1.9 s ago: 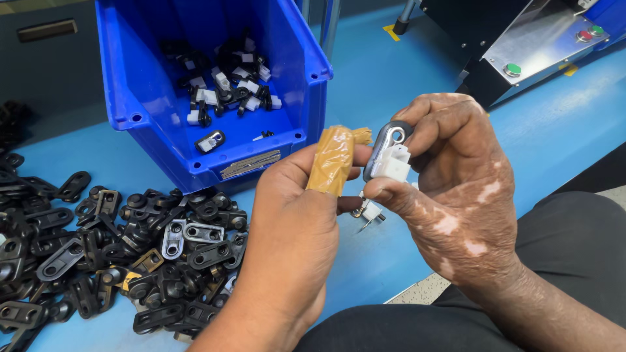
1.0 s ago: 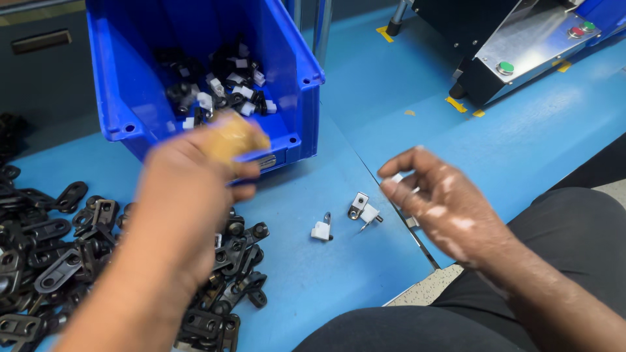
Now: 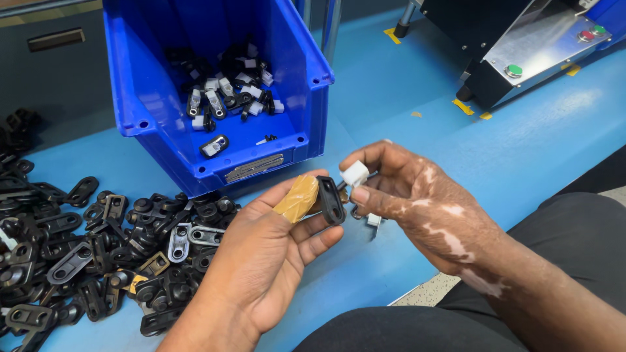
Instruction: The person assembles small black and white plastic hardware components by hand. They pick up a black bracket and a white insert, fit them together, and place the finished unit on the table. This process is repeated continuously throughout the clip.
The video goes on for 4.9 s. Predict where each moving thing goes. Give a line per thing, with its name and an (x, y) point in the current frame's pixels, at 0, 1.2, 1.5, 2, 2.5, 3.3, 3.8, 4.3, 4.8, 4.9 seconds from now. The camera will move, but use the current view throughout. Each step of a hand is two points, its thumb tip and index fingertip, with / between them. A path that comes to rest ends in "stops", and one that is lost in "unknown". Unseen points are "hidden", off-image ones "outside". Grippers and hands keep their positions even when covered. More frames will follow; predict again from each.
black oval bracket: (330, 199) (366, 183) (353, 171) (359, 170) (363, 183) (374, 160) (372, 157) (383, 161) (381, 152) (388, 144)
white insert with metal tab: (355, 175) (361, 152) (361, 140) (371, 149) (381, 157) (390, 144) (396, 139) (399, 150) (408, 140) (416, 137)
left hand: (308, 199)/(326, 180) (339, 182)/(341, 147) (324, 193)/(343, 132) (334, 153)/(354, 166) (352, 186)/(371, 186) (360, 178)/(370, 190) (326, 171)/(359, 176) (347, 167)/(360, 177) (339, 188)/(374, 161) (342, 165)/(375, 158)
right hand: (354, 197)/(347, 178) (369, 168)/(365, 143) (361, 152)/(364, 137) (368, 177)/(385, 134) (385, 181)/(398, 141) (384, 167)/(408, 127) (382, 165)/(417, 125) (381, 169)/(399, 131) (388, 157)/(394, 137) (389, 143)/(395, 128)

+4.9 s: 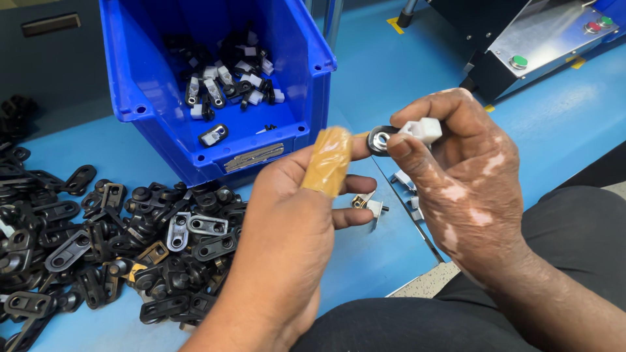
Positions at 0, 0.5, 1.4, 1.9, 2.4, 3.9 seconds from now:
black oval bracket: (391, 139) (375, 157) (366, 152) (375, 161) (380, 169) hidden
white insert with metal tab: (422, 131) (392, 154) (374, 176) (379, 177) (387, 184) hidden
white insert with metal tab: (363, 198) (363, 198) hidden hidden hidden (343, 201)
left hand: (344, 159)/(378, 153) (343, 157)/(354, 164) (347, 155)/(367, 164) (336, 156)/(368, 164) (340, 197)/(369, 171) (241, 226)/(246, 218)
right hand: (392, 138)/(399, 122) (366, 165)/(368, 141) (353, 212)/(380, 151) (362, 206)/(403, 159) (360, 226)/(407, 167) (343, 221)/(332, 196)

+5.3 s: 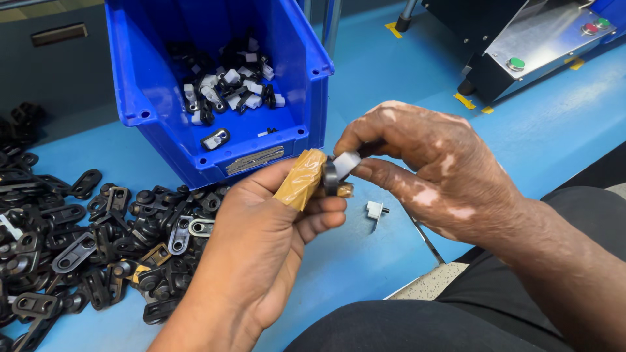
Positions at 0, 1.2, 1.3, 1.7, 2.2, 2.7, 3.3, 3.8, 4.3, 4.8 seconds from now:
black oval bracket: (331, 178) (352, 166) (348, 153) (344, 159) (351, 155) (357, 149) (366, 138) (330, 154) (339, 156) (342, 150)
white insert with metal tab: (346, 164) (351, 132) (352, 121) (360, 135) (372, 129) (377, 131) (396, 128) (347, 163) (352, 173) (354, 167)
left hand: (309, 164)/(334, 173) (330, 168)/(330, 125) (328, 169)/(336, 106) (327, 157)/(336, 142) (321, 148)/(330, 143) (334, 165)/(330, 150) (321, 151)/(328, 137) (314, 151)/(333, 140) (308, 188)/(328, 159) (318, 167)/(338, 166)
right hand: (356, 176)/(346, 153) (351, 145)/(350, 124) (351, 142)/(353, 117) (362, 164)/(376, 121) (363, 154)/(390, 121) (361, 155)/(389, 122) (371, 142)/(377, 118) (347, 182)/(348, 144) (342, 203)/(367, 164) (342, 197)/(371, 147)

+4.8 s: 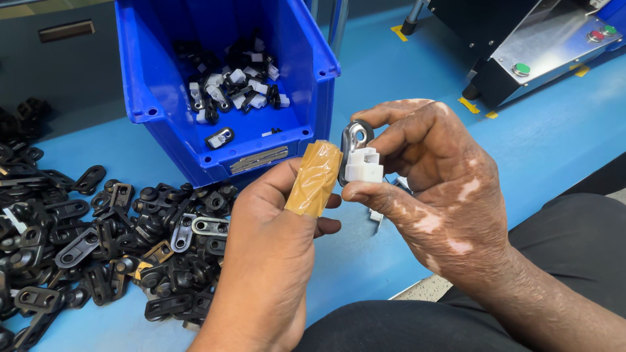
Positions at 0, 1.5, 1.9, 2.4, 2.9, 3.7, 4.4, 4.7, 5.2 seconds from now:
black oval bracket: (353, 150) (344, 164) (332, 186) (336, 176) (328, 194) (320, 205) (327, 202) (326, 192) (335, 175)
white insert with metal tab: (364, 167) (355, 178) (343, 198) (345, 192) (339, 204) (331, 216) (337, 211) (340, 208) (349, 186)
left hand: (328, 166)/(347, 166) (304, 147)/(332, 156) (321, 161)/(329, 166) (288, 177)/(323, 178) (318, 173)/(330, 162) (306, 184)/(318, 176) (301, 191)/(319, 177) (291, 169)/(317, 185) (309, 184)/(334, 186)
right hand: (352, 196)/(382, 147) (346, 209)/(368, 159) (333, 232)/(348, 178) (337, 228)/(352, 176) (330, 238)/(342, 189) (321, 250)/(336, 200) (336, 241)/(344, 195) (337, 238)/(343, 195) (346, 211)/(357, 170)

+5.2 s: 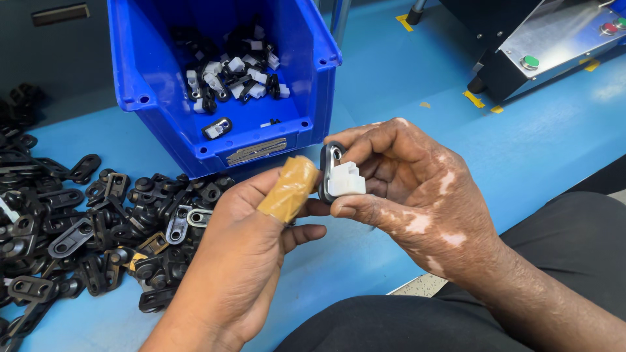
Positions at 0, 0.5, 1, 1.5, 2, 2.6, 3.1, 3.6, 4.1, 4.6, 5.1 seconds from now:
black oval bracket: (331, 169) (336, 171) (326, 186) hidden hidden hidden hidden hidden hidden hidden hidden
white insert with metal tab: (345, 181) (341, 185) (337, 191) (191, 44) stops
black oval bracket: hidden hidden hidden (286, 199) (307, 198) (295, 179) (331, 163) (340, 156) (375, 168) (364, 159) (371, 150)
white insert with metal tab: hidden hidden hidden (406, 170) (400, 166) (392, 160) (378, 142) (371, 155) (370, 145) (369, 136) (379, 129)
left hand: (304, 178)/(330, 180) (289, 213)/(317, 182) (297, 181)/(330, 190) (281, 217)/(284, 189) (287, 194)/(299, 187) (276, 173)/(294, 165) (309, 166)/(329, 160) (319, 163)/(343, 169) (343, 165)/(360, 147) (346, 178)/(356, 134) (340, 174)/(362, 117)
right hand: (341, 207)/(354, 165) (337, 218)/(355, 168) (337, 226)/(345, 168) (421, 171)/(427, 157) (391, 168)/(392, 154) (395, 171)/(393, 160) (379, 156)/(379, 135) (379, 170)/(372, 143) (377, 156)/(364, 133) (376, 147)/(368, 126) (378, 141)/(379, 129)

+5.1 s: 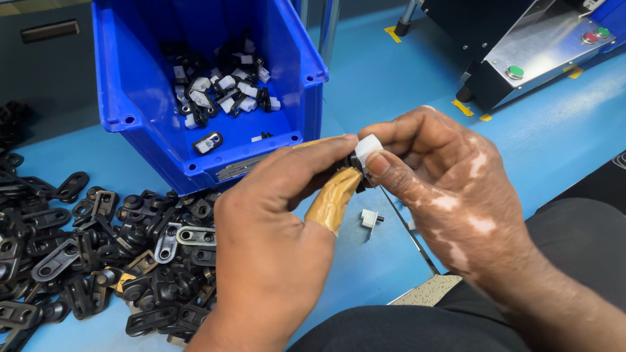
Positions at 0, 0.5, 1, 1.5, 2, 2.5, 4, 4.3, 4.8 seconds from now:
black oval bracket: (361, 170) (349, 169) (356, 188) (360, 186) (358, 172) (357, 177) (374, 256) (374, 256) hidden
white insert with metal tab: (368, 150) (365, 153) (372, 169) (379, 164) (356, 164) (362, 178) (360, 235) (360, 235) (357, 185)
left hand: (331, 195)/(350, 139) (330, 175)/(337, 153) (340, 199)/(357, 192) (346, 172)/(359, 184) (348, 184)/(348, 158) (349, 204)/(353, 164) (324, 203)/(337, 178) (298, 242)/(308, 229) (304, 243)/(316, 215)
right hand: (368, 161)/(369, 148) (371, 179)/(382, 141) (363, 198)/(379, 157) (371, 193)/(389, 149) (375, 181)/(378, 159) (378, 166)/(367, 188) (392, 164)/(357, 162) (371, 232)/(360, 228) (337, 198)/(346, 166)

